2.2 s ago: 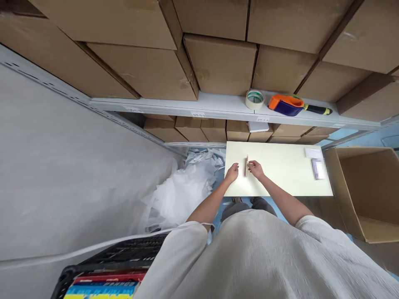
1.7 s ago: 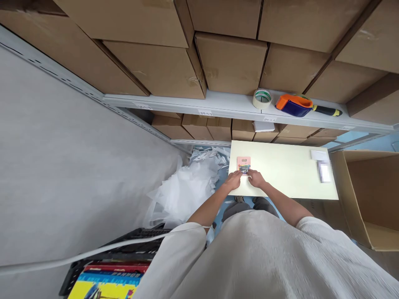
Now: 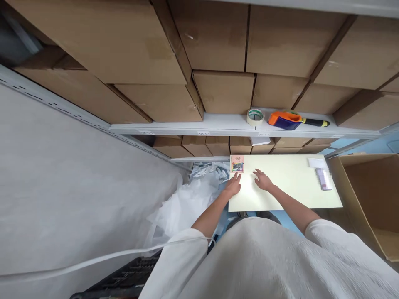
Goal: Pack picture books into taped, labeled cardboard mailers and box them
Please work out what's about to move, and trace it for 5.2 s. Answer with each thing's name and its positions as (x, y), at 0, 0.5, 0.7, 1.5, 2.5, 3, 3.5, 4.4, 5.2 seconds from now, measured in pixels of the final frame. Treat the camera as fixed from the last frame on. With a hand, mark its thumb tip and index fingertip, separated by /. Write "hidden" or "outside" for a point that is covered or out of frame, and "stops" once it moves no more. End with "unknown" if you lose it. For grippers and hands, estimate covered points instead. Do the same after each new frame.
black and yellow utility knife: (315, 122) (315, 122) (315, 122) (324, 139) (312, 176) (315, 180) stops
orange and blue tape dispenser: (285, 120) (285, 120) (285, 120) (285, 120) (285, 120) (285, 120) (283, 119) (301, 170) (300, 175)
left hand: (239, 185)/(241, 174) (264, 176)/(267, 167) (274, 175)/(276, 166) (288, 181)/(289, 174) (287, 189)/(288, 184) (283, 183)/(284, 178) (273, 182)/(275, 177) (282, 187)/(285, 184) (281, 191)/(283, 187)
right hand: (257, 180)/(253, 172) (303, 155)/(299, 149) (315, 136)/(312, 128) (324, 147)/(324, 139) (311, 182)/(310, 179) (306, 140)/(302, 133) (289, 123)/(286, 119) (302, 176)/(302, 175) (301, 183)/(300, 178)

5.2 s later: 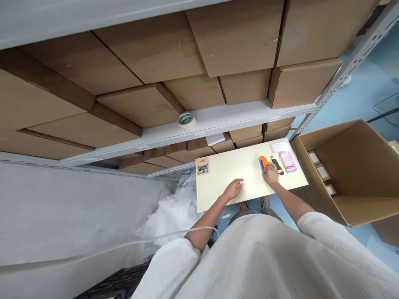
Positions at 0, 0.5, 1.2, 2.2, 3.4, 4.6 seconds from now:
white foam wrapping sheet: hidden hidden hidden hidden (178, 215) (161, 207)
left hand: (241, 185)/(244, 181) (237, 182)/(241, 177) (229, 199)/(229, 192) (186, 256)/(185, 246) (188, 218)/(184, 214) (167, 215)/(156, 208)
right hand: (264, 173)/(265, 168) (258, 170)/(258, 168) (242, 180)/(240, 180) (193, 227)/(193, 226) (181, 211)/(179, 205) (182, 192)/(184, 195)

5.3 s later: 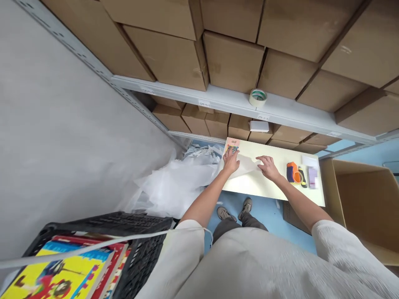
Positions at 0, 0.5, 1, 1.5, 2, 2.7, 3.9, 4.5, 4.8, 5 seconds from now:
small pink picture book: (233, 146) (233, 146) (233, 146) (233, 146) (233, 146) (233, 146) (237, 147) (256, 172) stops
white foam wrapping sheet: (240, 167) (243, 173) (247, 167) (248, 167) (247, 171) stops
left hand: (236, 162)/(239, 153) (252, 169)/(255, 170) (252, 161)/(256, 157) (243, 177)/(244, 167) (242, 183)/(244, 173) (234, 177)/(236, 166) (234, 180)/(236, 167) (236, 179)/(239, 169) (250, 184)/(253, 173) (250, 187)/(254, 174)
right hand: (263, 167)/(257, 169) (273, 162)/(267, 157) (264, 164)/(262, 161) (271, 163)/(269, 158) (257, 177)/(256, 170) (250, 167)/(249, 166) (242, 153)/(243, 154) (262, 180)/(261, 180) (267, 180)/(268, 178) (269, 178)/(272, 177)

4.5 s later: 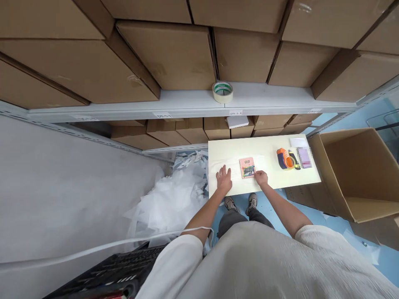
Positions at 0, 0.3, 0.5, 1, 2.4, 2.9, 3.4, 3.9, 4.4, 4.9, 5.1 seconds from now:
small pink picture book: (247, 168) (248, 167) (247, 167) (249, 166) (253, 164) (244, 166) (249, 165) (256, 165) stops
left hand: (229, 181)/(230, 169) (245, 181)/(246, 169) (246, 184)/(246, 170) (246, 184)/(247, 171) (252, 164)/(253, 167) (239, 170)/(240, 169) (244, 174)/(243, 168) (252, 174)/(253, 169) (252, 177)/(253, 172) stops
right hand: (255, 174)/(255, 174) (261, 172)/(262, 169) (263, 170)/(266, 168) (256, 172)/(256, 167) (253, 170)/(257, 168) (253, 172)/(252, 170) (255, 172)/(255, 167) (282, 165)/(280, 162) (295, 166)/(294, 162) (297, 163)/(296, 159) unknown

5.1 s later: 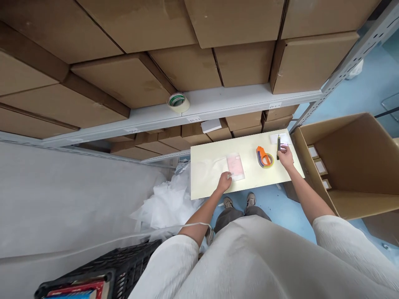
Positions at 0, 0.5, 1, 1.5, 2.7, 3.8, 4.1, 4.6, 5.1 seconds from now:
black and yellow utility knife: (266, 156) (238, 162) (222, 167) (217, 167) (215, 167) (217, 181) (218, 185) (220, 193) (221, 197)
left hand: (230, 178)/(232, 174) (219, 178)/(221, 172) (213, 174)/(216, 167) (213, 174)/(217, 165) (210, 174)/(217, 163) (210, 178)/(215, 171) (212, 183)/(215, 172) (213, 184)/(214, 175) (212, 188)/(214, 178)

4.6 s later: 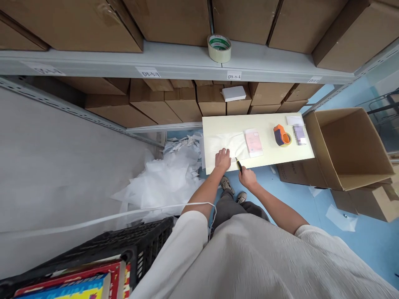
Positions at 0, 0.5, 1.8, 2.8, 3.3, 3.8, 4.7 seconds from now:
black and yellow utility knife: (239, 166) (241, 170) (283, 90) (291, 62) stops
left hand: (230, 158)/(229, 150) (229, 162)/(229, 152) (222, 156)/(225, 155) (228, 156)/(228, 152) (228, 145)/(228, 135) (229, 147)/(223, 135) (227, 137)/(226, 132)
right hand: (241, 172)/(242, 171) (243, 176)/(244, 175) (287, 96)/(281, 97) (265, 104)/(258, 104) (237, 143)/(234, 136) (236, 146)/(235, 136) (234, 136)/(231, 132)

